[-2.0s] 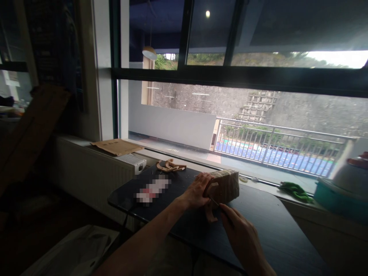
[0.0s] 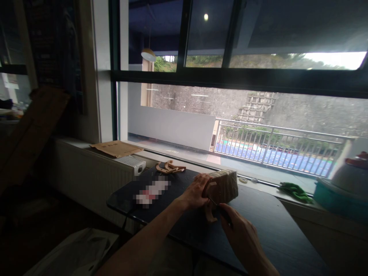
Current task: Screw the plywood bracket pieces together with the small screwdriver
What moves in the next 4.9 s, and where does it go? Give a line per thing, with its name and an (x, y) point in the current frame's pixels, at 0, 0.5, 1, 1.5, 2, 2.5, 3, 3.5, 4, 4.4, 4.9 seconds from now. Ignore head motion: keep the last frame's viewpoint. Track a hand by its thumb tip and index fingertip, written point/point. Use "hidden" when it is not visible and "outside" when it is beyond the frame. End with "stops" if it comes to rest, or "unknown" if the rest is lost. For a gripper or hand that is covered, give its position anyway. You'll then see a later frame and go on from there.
small dark-handled screwdriver: (221, 212) (222, 212) (222, 211) (221, 212) (221, 213) (221, 212) (222, 211) (222, 211) (218, 203) (221, 207) (221, 207)
right hand: (224, 216)/(218, 206) (223, 215)/(216, 206) (225, 215)/(219, 206) (225, 215)/(218, 206) (223, 217)/(218, 206) (223, 216)/(218, 206) (223, 214)/(217, 207) (225, 217)/(219, 208) (220, 208)/(217, 199) (222, 211)/(221, 207) (222, 212)/(222, 206)

